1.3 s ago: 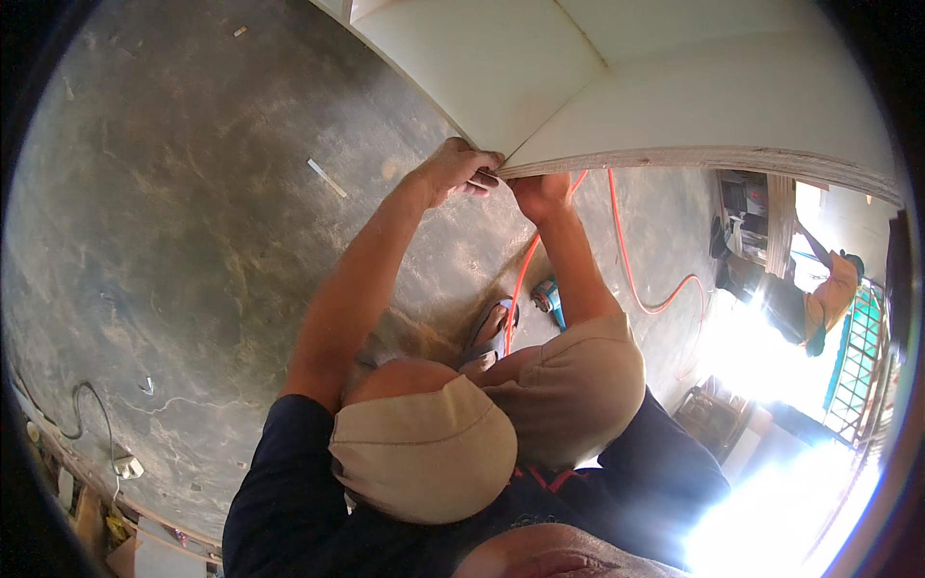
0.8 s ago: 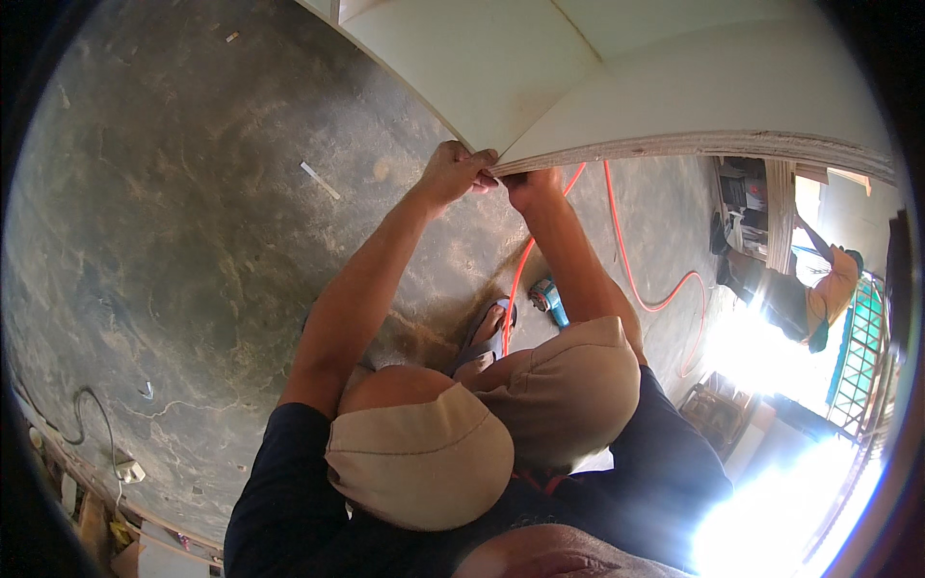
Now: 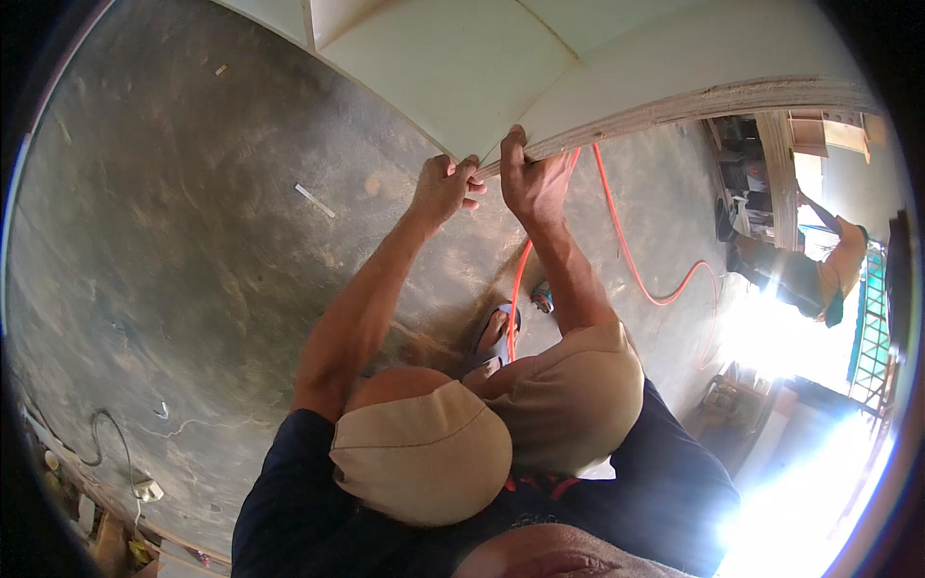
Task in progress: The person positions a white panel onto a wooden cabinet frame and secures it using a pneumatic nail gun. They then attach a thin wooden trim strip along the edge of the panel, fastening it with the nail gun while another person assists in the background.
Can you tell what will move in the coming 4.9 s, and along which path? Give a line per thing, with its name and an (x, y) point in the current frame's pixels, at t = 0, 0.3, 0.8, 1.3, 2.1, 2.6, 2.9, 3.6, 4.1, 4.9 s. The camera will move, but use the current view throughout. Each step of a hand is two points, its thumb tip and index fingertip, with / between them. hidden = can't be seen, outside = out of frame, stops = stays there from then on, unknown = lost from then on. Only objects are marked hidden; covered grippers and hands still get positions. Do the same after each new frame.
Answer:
white plywood panel: (679, 79) (635, 81) (549, 88) (574, 81) (633, 36) outside outside outside hidden hidden
left hand: (475, 152)/(476, 167) (460, 150)/(465, 169) (487, 182)/(433, 124) (495, 158)/(440, 142) (532, 133)/(467, 112) (555, 109)/(523, 73) (565, 96)/(542, 82) (618, 10)/outside unknown
right hand: (507, 132)/(522, 127) (489, 141)/(554, 104) (564, 144)/(566, 110) (563, 89)/(698, 64) (606, 26)/(741, 25) (580, 168)/(634, 128) (533, 122)/(600, 73) (603, 7)/outside outside (500, 226)/(503, 217)

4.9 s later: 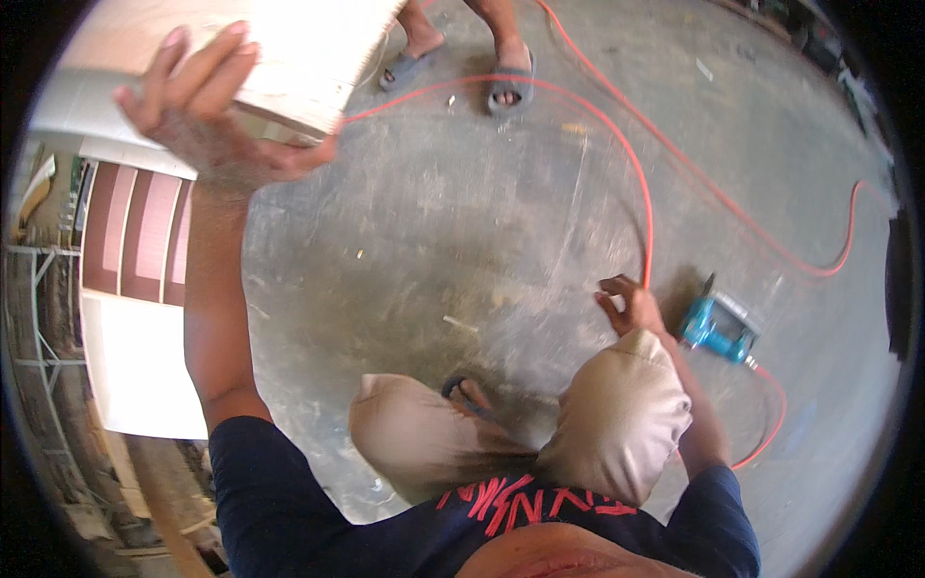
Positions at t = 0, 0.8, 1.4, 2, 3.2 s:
white plywood panel: (267, 46) (238, 15) outside outside outside
left hand: (335, 110)/(257, 52) (309, 88)/(226, 42) (305, 72)/(241, 12) (276, 73)/(230, 15) (199, 40)/(171, 5)
right hand: (597, 294)/(602, 283) (460, 183)/(451, 159) outside (349, 26)/outside (213, 69)/(223, 19)

